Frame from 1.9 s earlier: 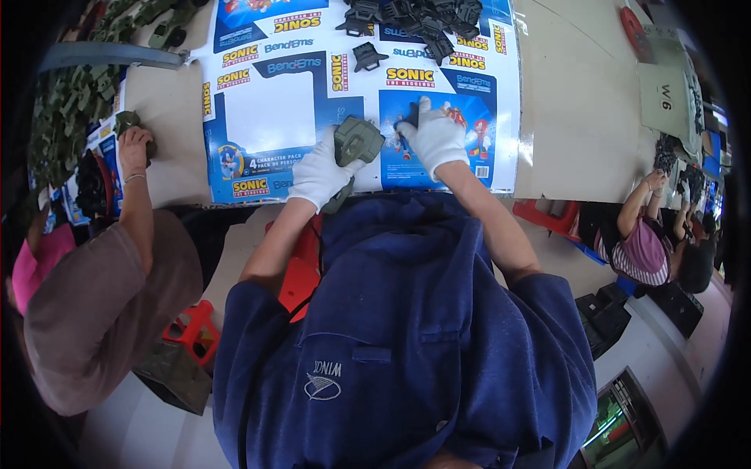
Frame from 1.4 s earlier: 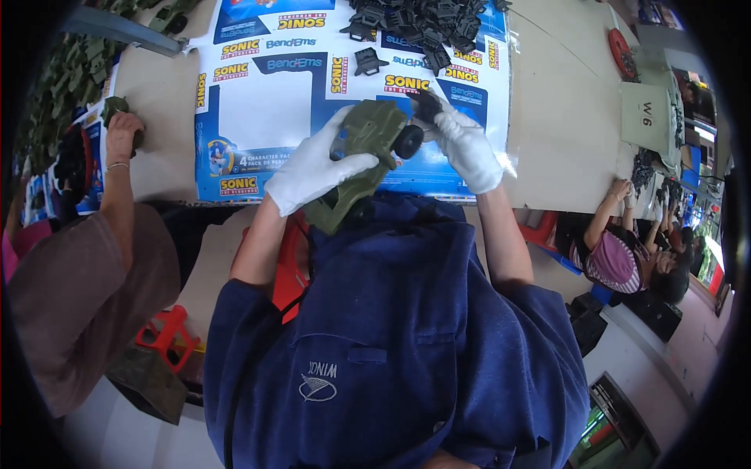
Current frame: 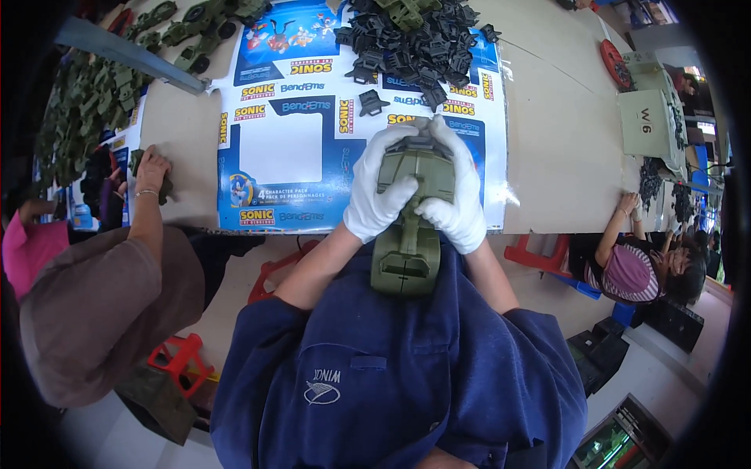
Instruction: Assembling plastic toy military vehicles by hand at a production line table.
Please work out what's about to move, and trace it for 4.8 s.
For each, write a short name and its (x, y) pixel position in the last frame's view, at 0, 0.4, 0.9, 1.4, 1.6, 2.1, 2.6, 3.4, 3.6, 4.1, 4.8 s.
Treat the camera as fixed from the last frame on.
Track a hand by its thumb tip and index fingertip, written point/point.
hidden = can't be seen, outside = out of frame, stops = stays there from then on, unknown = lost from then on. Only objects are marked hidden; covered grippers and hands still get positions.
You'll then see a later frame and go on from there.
green toy jeep: (411, 213) (411, 218) (575, 142) (626, 121) hidden hidden hidden hidden hidden hidden hidden
black plastic bumper: (418, 141) (416, 156) hidden hidden hidden hidden hidden hidden hidden hidden hidden
green toy jeep: hidden hidden hidden hidden hidden (274, 6) (282, 106) (293, 153) (293, 153) (317, 162) (320, 163)
black plastic bumper: hidden hidden (434, 94) (429, 99) (432, 101) (431, 97) (434, 98) (430, 101) (431, 98) (446, 147) (443, 152)
green toy jeep: hidden hidden hidden hidden hidden hidden (206, 68) (236, 93) stops
green toy jeep: hidden hidden hidden hidden hidden hidden (226, 54) (261, 66) (269, 73) stops
green toy jeep: hidden hidden hidden hidden hidden hidden hidden (295, 46) (317, 63) stops
left hand: (416, 179)/(408, 128) (404, 160)/(411, 149) (413, 30)/(378, 4) outside outside (314, 33)/(303, 41) (202, 15)/(175, 28) (336, 62)/(323, 51) (331, 71)/(323, 64) (334, 170)/(293, 164) (342, 204)/(315, 163)
right hand: (409, 211)/(433, 120) (415, 183)/(430, 143) (520, 129)/(542, 118) (417, 116)/(439, 90) (418, 119)/(440, 96) (417, 119)/(438, 95) (429, 126)/(449, 100) (424, 119)/(444, 95) (421, 112)/(442, 90) (438, 157)/(452, 128) (446, 153)/(444, 136)

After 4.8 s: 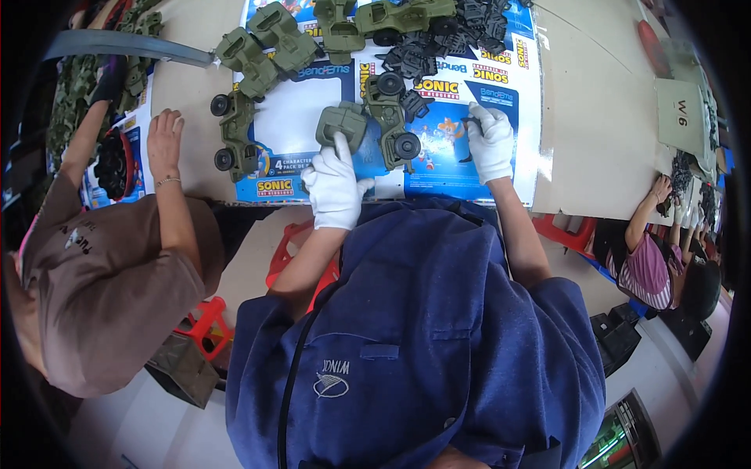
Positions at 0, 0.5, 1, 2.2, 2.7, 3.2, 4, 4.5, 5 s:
green toy jeep: (340, 131) (342, 165) (322, 147) (417, 185) (419, 189) (447, 190) (502, 158) (611, 148) (611, 148)
black plastic bumper: (473, 123) (479, 124) (473, 148) (462, 122) (464, 124) (455, 110) hidden hidden hidden
green toy jeep: (391, 120) (391, 120) (391, 120) (391, 120) (391, 120) (391, 120) (391, 120) (379, 116) (378, 131)
black plastic bumper: hidden hidden hidden hidden hidden hidden (410, 63) (402, 61) (465, 119)
left hand: (363, 174)/(334, 132) (320, 171)/(323, 142) (336, 144)/(289, 129) (431, 179)/(422, 124) (431, 178)/(423, 126) (446, 153)/(426, 78) (422, 100)/(395, 83) (397, 114)/(354, 93) (389, 157)/(354, 93)
right hand: (476, 123)/(474, 105) (481, 116)/(483, 99) (477, 147)/(495, 128) (474, 136)/(451, 105) (479, 140)/(456, 106) (447, 177)/(452, 92) (521, 113)/(538, 103) (405, 68)/(415, 49) (476, 122)/(487, 104)

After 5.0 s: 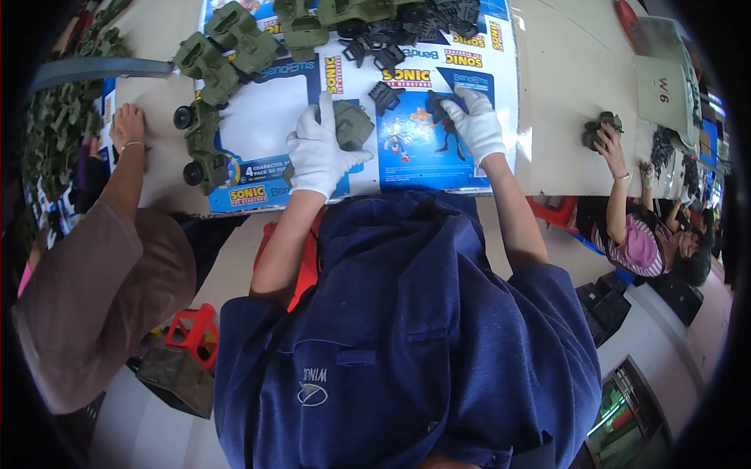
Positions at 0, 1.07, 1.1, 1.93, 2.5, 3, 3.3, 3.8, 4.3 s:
green toy jeep: (349, 129) (366, 188) (366, 189) (422, 204) (424, 203) (548, 70) hidden hidden hidden
black plastic bumper: (440, 108) (408, 113) (408, 113) (409, 104) (418, 116) hidden hidden hidden hidden
green toy jeep: (366, 8) (366, 8) (366, 8) (366, 8) (366, 8) (366, 8) (381, 5) (357, 46) (334, 147)
black plastic bumper: (384, 97) (384, 97) (384, 97) (384, 97) (384, 97) (384, 97) (384, 97) (404, 98) (431, 90)
left hand: (362, 152)/(321, 89) (398, 171)/(376, 124) (399, 170)/(376, 124) (397, 110)/(395, 83) (395, 127)/(400, 109) (417, 45)/(393, 25) (412, 24)/outside (403, 60)/(379, 0) (344, 144)/(291, 104)
right hand: (451, 109)/(462, 89) (429, 119)/(401, 98) (430, 120)/(401, 98) (410, 169)/(412, 82) (415, 150)/(424, 100) (528, 75)/(546, 70) (408, 103)/(423, 65) (402, 109)/(405, 92) (443, 111)/(429, 97)

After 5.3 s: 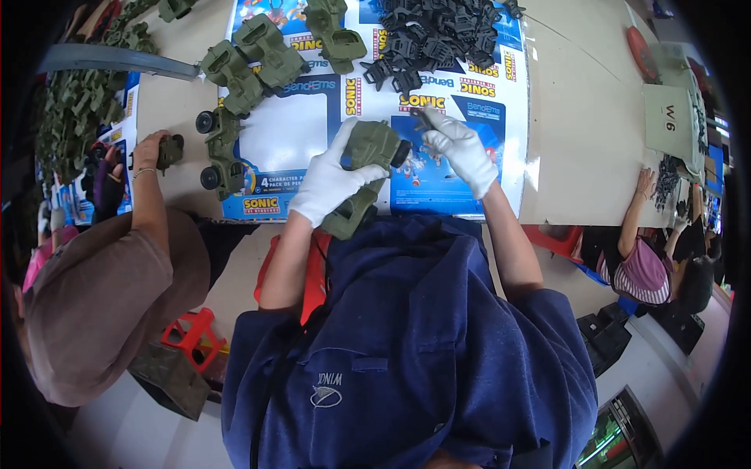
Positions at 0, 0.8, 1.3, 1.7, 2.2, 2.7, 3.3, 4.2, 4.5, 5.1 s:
green toy jeep: (361, 176) (379, 191) (421, 178) (412, 202) (419, 218) (421, 223) (435, 184) (386, 225) (379, 237) (468, 154)
black plastic bumper: (424, 121) (407, 145) (387, 138) (355, 127) (435, 149) (513, 178) (526, 120) (460, 233) (454, 246) hidden
left hand: (383, 171)/(357, 122) (405, 184)/(386, 134) (424, 142)/(398, 89) (415, 156)/(402, 110) (418, 163)/(421, 144) (419, 171)/(417, 146) (431, 150)/(421, 104) (429, 240)/(431, 196) (418, 237)/(430, 215) (482, 153)/(450, 113)
right hand: (428, 134)/(426, 111) (435, 142)/(413, 119) (436, 178)/(430, 100) (414, 208)/(429, 119) (426, 190)/(434, 136) (439, 190)/(440, 139) (497, 148)/(472, 93) (440, 227)/(455, 241) (434, 254)/(450, 262) (470, 173)/(462, 160)

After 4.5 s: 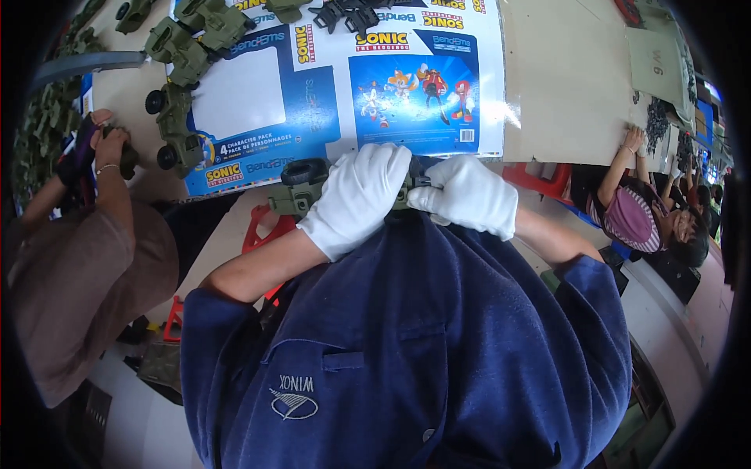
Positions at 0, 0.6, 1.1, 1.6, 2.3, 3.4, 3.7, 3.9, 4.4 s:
green toy jeep: (350, 188) (440, 90) (579, 64) (579, 64) hidden hidden hidden hidden hidden
green toy jeep: (214, 19) (214, 19) (214, 19) (214, 19) (214, 19) (350, 115) (385, 107) (400, 128) (440, 139)
black plastic bumper: hidden (364, 14) (361, 12) (383, 28) (379, 37) (422, 74) (437, 82) (448, 88) (478, 95)
green toy jeep: (285, 7) (285, 7) outside outside (254, 7) (229, 32) stops
left hand: (390, 181)/(400, 155) (454, 84)/(415, 48) outside outside outside (378, 155)/(391, 96) (402, 131)/(381, 75) (432, 145)/(392, 83) (471, 147)/(410, 83)
right hand: (410, 199)/(430, 206) (443, 108)/(433, 96) (358, 25)/(385, 15) (388, 40)/(391, 23) (387, 42)/(384, 23) (419, 88)/(433, 63) (441, 90)/(439, 77) (462, 98)/(436, 78) (482, 105)/(462, 78)

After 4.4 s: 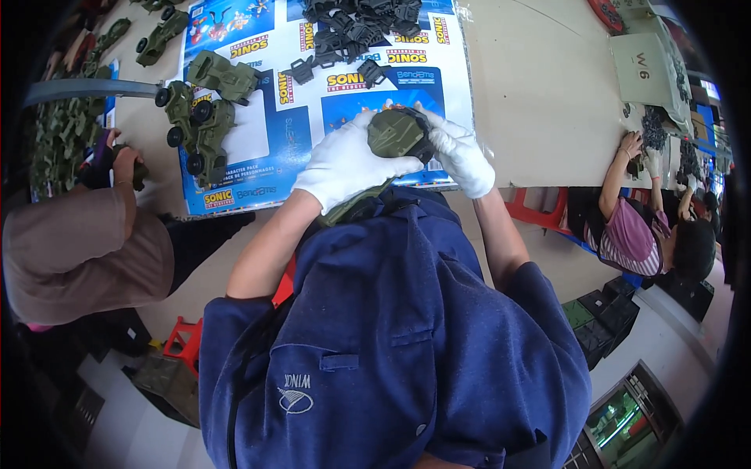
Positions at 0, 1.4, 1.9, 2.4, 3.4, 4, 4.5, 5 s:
green toy jeep: (378, 162) (408, 159) (388, 169) (374, 200) (571, 24) (571, 24) hidden hidden
black plastic bumper: (415, 118) (427, 109) (402, 100) (369, 98) hidden hidden hidden hidden
green toy jeep: (223, 77) (223, 77) (223, 77) (223, 77) (264, 76) (274, 78) (310, 144) (316, 146)
black plastic bumper: (302, 72) (302, 72) (302, 72) (302, 72) (318, 82) (382, 111) (368, 79) (366, 79)
left hand: (415, 169)/(366, 116) (428, 139)/(387, 109) (372, 106)/(383, 82) (359, 119)/(355, 84) (275, 104)/(269, 64) (299, 80)/(273, 44) (339, 142)/(324, 91) (347, 145)/(327, 95)
right hand: (432, 129)/(415, 107) (414, 169)/(412, 88) (398, 155)/(405, 83) (357, 140)/(382, 76) (318, 94)/(327, 83) (383, 122)/(391, 93) (393, 83)/(365, 69) (392, 86)/(365, 72)

